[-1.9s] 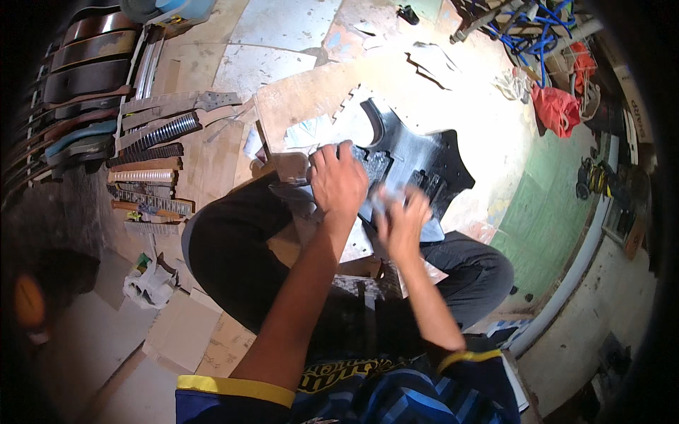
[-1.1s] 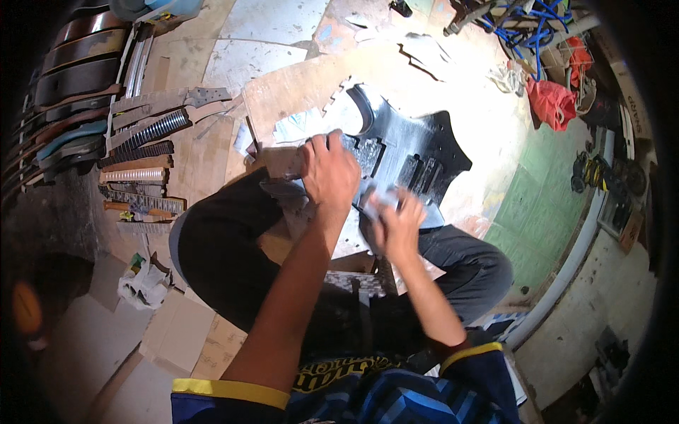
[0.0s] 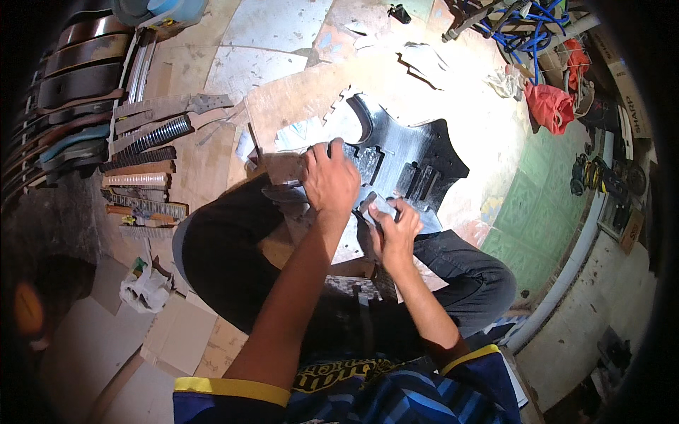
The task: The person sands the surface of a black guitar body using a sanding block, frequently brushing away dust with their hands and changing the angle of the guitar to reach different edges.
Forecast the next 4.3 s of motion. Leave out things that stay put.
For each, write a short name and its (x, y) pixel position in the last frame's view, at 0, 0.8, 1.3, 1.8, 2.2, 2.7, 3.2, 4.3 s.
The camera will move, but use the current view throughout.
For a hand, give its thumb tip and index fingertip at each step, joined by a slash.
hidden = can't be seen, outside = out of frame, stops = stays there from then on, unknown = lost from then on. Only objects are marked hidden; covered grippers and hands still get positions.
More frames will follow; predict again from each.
black guitar body: (390, 171) (389, 173) (393, 173) (378, 161) (371, 173) (372, 181) (380, 176) (378, 176)
sanding block wrapped in sandpaper: (379, 208) (376, 207) (464, 181) (433, 203) (420, 207) (405, 197) (382, 224) (392, 217)
left hand: (344, 158)/(337, 142) (340, 159)/(335, 143) (404, 174)/(392, 131) (367, 183)/(353, 146) (348, 154)/(330, 132) (365, 155)/(352, 126) stops
right hand: (377, 212)/(376, 195) (372, 211)/(371, 197) (459, 183)/(476, 167) (426, 207)/(440, 193) (408, 215)/(426, 197) (397, 216)/(396, 196) (378, 238)/(376, 225) (395, 226)/(396, 213)

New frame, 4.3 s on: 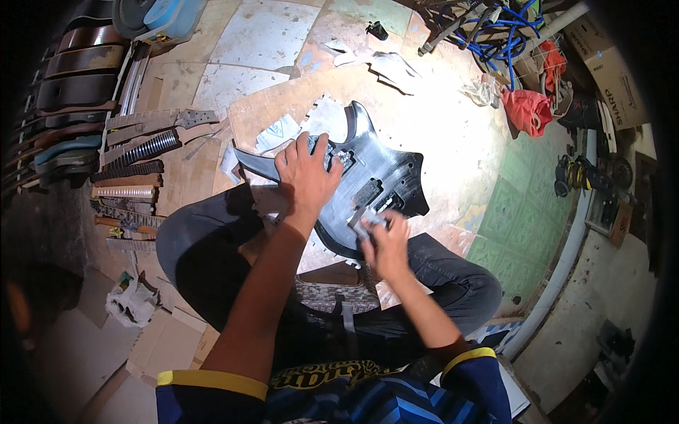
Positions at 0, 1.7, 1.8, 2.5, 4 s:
sanding block wrapped in sandpaper: (368, 222) (392, 265) (392, 265) (395, 263) (403, 181)
left hand: (335, 159)/(325, 136) (390, 254)/(389, 242) (389, 253)/(388, 241) (391, 252)/(394, 239) (359, 165)/(341, 138)
right hand: (372, 231)/(372, 217) (416, 263)/(382, 249) (415, 262)/(382, 248) (419, 256)/(393, 240) (387, 207)/(393, 183)

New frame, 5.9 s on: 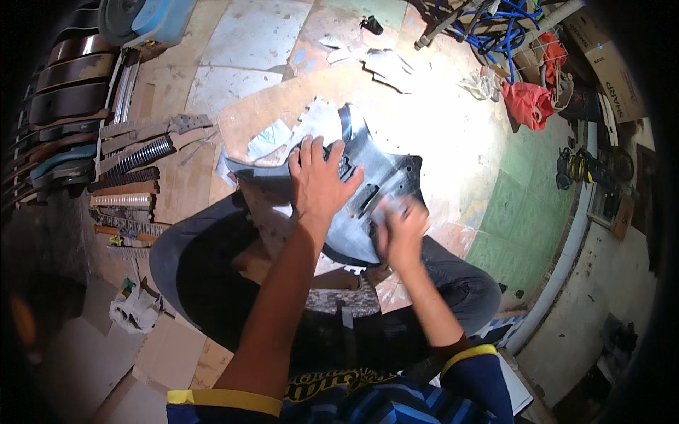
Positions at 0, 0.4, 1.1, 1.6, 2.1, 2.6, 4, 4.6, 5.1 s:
black guitar body: (358, 192) (358, 190) (356, 191) (358, 191) (344, 194) (345, 185) stops
sanding block wrapped in sandpaper: (388, 209) (407, 185) (403, 182) (359, 237) (433, 227) (423, 216) (422, 208) stops
left hand: (358, 168)/(339, 142) (358, 169)/(338, 143) (361, 168)/(342, 141) (358, 167)/(340, 140) (390, 206)/(390, 164) (357, 235)/(348, 190) (331, 238)/(328, 191) (334, 260)/(336, 213) (330, 250)/(328, 205)
right hand: (380, 225)/(382, 205) (393, 207)/(396, 185) (394, 206)/(400, 188) (366, 236)/(370, 216) (427, 230)/(443, 213) (416, 220)/(434, 206) (414, 211)/(431, 199) stops

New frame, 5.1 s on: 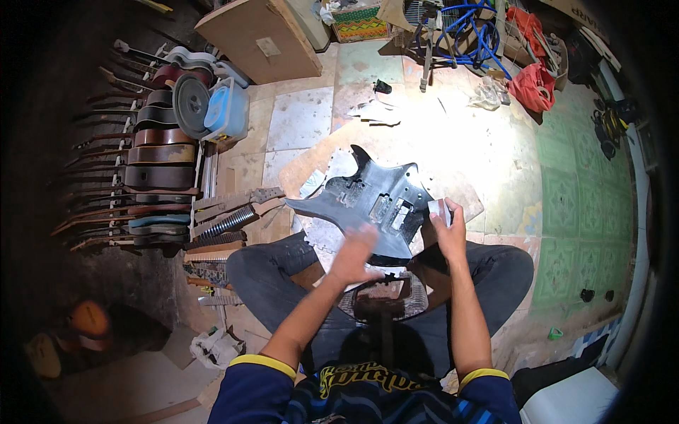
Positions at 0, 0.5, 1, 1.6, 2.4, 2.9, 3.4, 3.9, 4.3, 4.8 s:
sanding block wrapped in sandpaper: (439, 212) (438, 213) (436, 213) (435, 211) (431, 211) (426, 210) stops
left hand: (373, 266)/(362, 227) (361, 237)/(341, 207) (360, 240)/(345, 205) (361, 245)/(349, 213) (315, 199)/(304, 195) (326, 200)/(304, 195) (328, 196)/(310, 196) (320, 193)/(309, 196) (315, 201)/(304, 197) (318, 200)/(302, 197)

